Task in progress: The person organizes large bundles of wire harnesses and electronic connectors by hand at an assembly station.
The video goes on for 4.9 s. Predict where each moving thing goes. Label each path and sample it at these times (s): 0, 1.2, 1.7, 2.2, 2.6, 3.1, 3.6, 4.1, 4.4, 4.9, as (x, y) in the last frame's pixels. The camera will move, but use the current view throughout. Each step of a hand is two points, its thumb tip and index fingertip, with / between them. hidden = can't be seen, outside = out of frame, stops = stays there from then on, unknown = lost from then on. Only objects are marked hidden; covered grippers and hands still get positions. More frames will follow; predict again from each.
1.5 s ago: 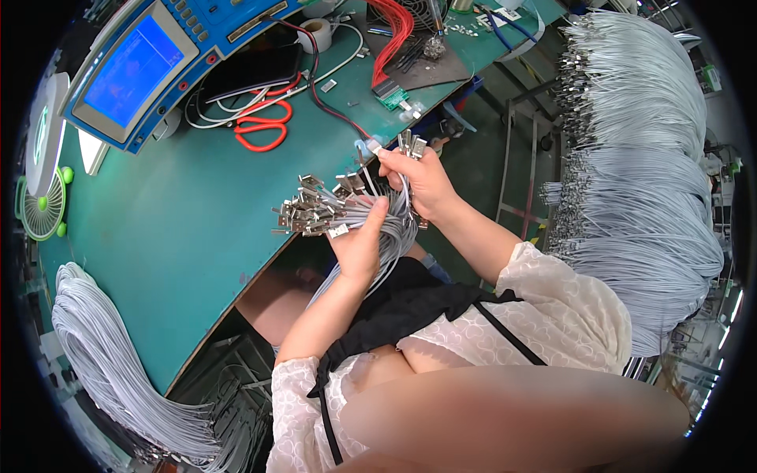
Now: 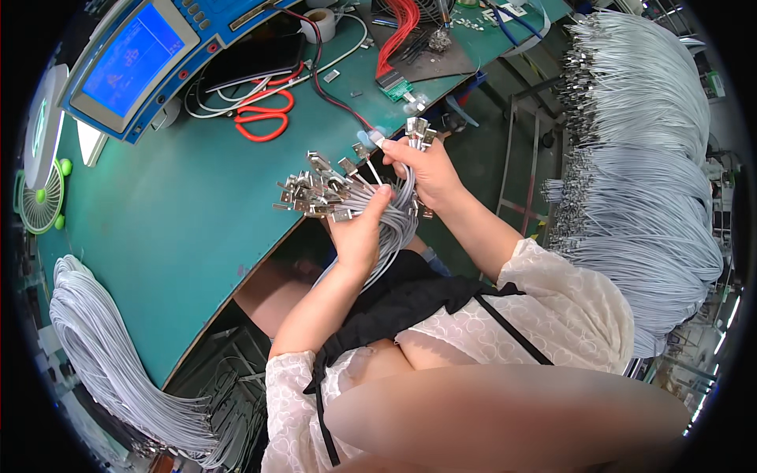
left hand: (386, 192)/(372, 183) (393, 189)/(375, 180) (387, 187)/(370, 181) (385, 194)/(367, 186) (389, 202)/(373, 191) (388, 198)/(371, 190) (395, 202)/(382, 199) (389, 196)/(370, 186) (404, 211)/(386, 199) (392, 191)/(374, 178)
right hand: (387, 146)/(392, 152) (379, 158)/(378, 160) (389, 149)/(391, 149) (394, 151)/(396, 153) (388, 145)/(388, 151) (392, 148)/(390, 155) (384, 161)/(383, 163) (384, 149)/(382, 147) (391, 158)/(389, 154) (387, 150)/(383, 145)

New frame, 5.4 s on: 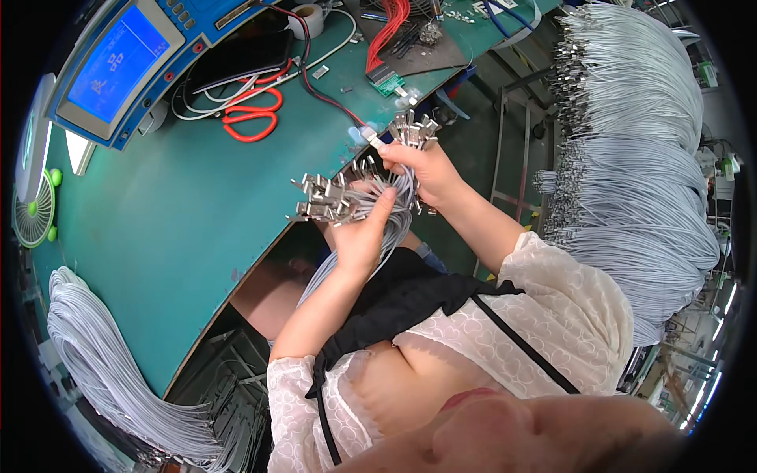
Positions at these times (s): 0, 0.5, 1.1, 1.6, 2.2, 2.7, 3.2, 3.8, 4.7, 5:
bundle of grey USB cables: (397, 213) (399, 214) (403, 146) (389, 149) (392, 153) (382, 155) (392, 164) (390, 196) (400, 213) (397, 208)
left hand: (390, 197)/(375, 185) (388, 190)/(373, 185) (415, 170)/(394, 149) (406, 175)/(392, 166) (408, 183)/(394, 167) (391, 168)/(378, 151) (400, 178)/(385, 171) (392, 176)/(378, 176) (387, 192)/(379, 192) (383, 183)/(375, 184)
right hand: (386, 151)/(386, 148) (383, 154)/(383, 150) (416, 121)/(407, 122) (395, 126)/(389, 131) (404, 121)/(400, 124) (384, 121)/(381, 118) (403, 123)/(402, 123) (382, 141)/(384, 138) (384, 147)/(384, 143) (377, 140)/(377, 139)

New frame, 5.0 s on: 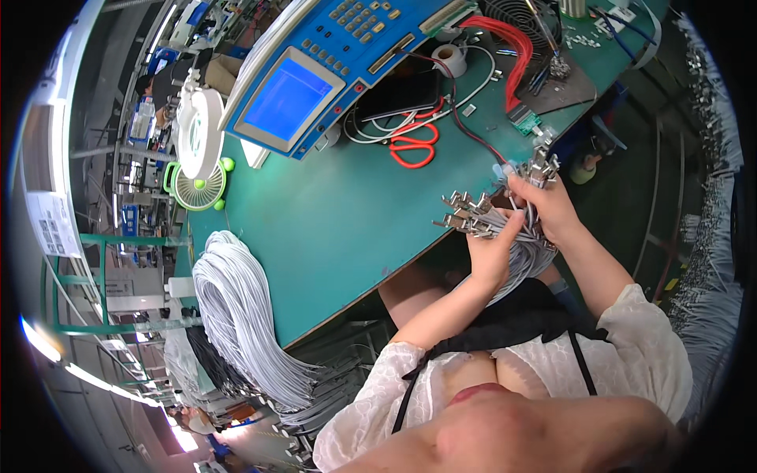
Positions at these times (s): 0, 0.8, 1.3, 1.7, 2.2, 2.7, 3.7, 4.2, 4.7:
left hand: (520, 217)/(512, 217) (523, 222)/(514, 219) (514, 218)/(497, 217) (516, 218)/(507, 218) (525, 226)/(515, 224) (522, 226)/(513, 227) (537, 247)/(519, 223) (530, 231)/(511, 214) (527, 234)/(509, 229)
right hand: (513, 177)/(515, 176) (523, 174)/(524, 171) (521, 183)/(524, 182) (519, 179)/(520, 179) (518, 191)/(520, 186) (509, 187)/(508, 183) (520, 190)/(521, 186) (521, 172)/(520, 175) (586, 157)/(591, 150)

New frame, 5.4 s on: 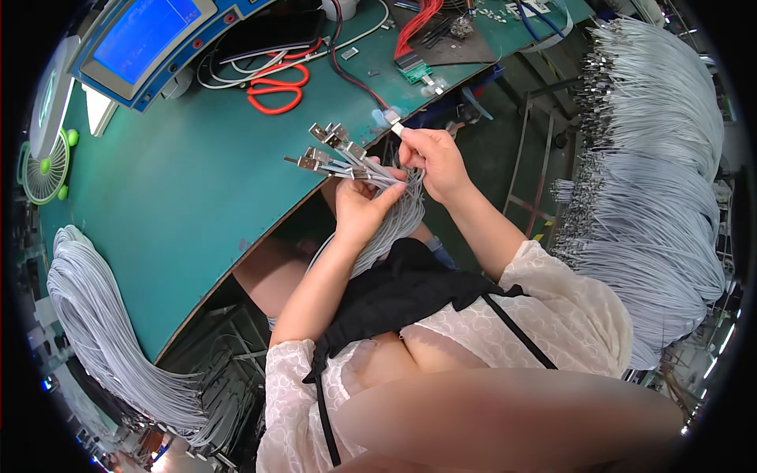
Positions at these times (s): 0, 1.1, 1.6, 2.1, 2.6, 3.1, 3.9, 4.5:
left hand: (405, 183)/(388, 165) (406, 174)/(392, 170) (403, 176)/(395, 172) (408, 178)/(399, 171) (407, 182)/(394, 183) (409, 180)/(398, 180) (404, 179)/(415, 189) (413, 169)/(402, 165)
right hand: (409, 130)/(402, 156) (410, 130)/(405, 150) (410, 130)/(407, 148) (401, 127)/(401, 147) (407, 131)/(409, 145) (407, 118)/(406, 137) (396, 129)/(395, 147) (398, 130)/(400, 143)

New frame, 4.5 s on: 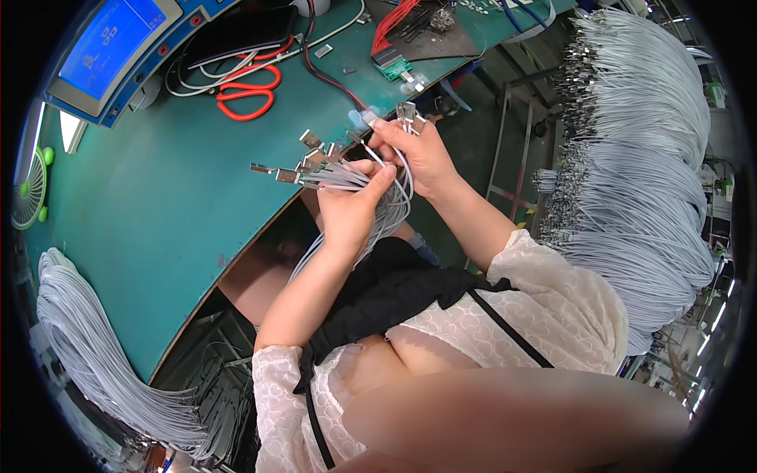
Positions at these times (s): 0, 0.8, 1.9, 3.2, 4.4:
left hand: (393, 171)/(380, 167) (372, 171)/(390, 195) (389, 178)/(395, 191) (395, 169)/(397, 181) (389, 177)/(394, 183)

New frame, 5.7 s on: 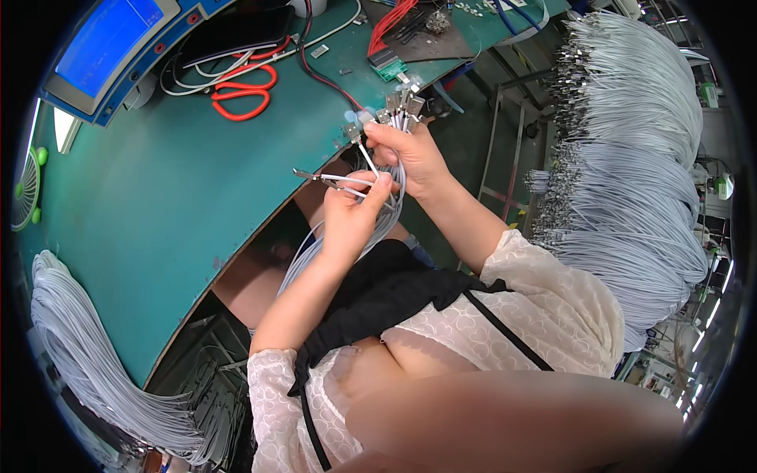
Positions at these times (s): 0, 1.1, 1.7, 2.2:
bundle of grey USB cables: (390, 205) (394, 189) (391, 199) (382, 201)
left hand: (388, 178)/(393, 187) (402, 203)/(399, 198) (385, 184)/(366, 199) (368, 200)/(353, 208)
right hand: (372, 127)/(376, 132) (378, 140)/(381, 149) (364, 136)/(367, 141) (382, 129)/(384, 133)

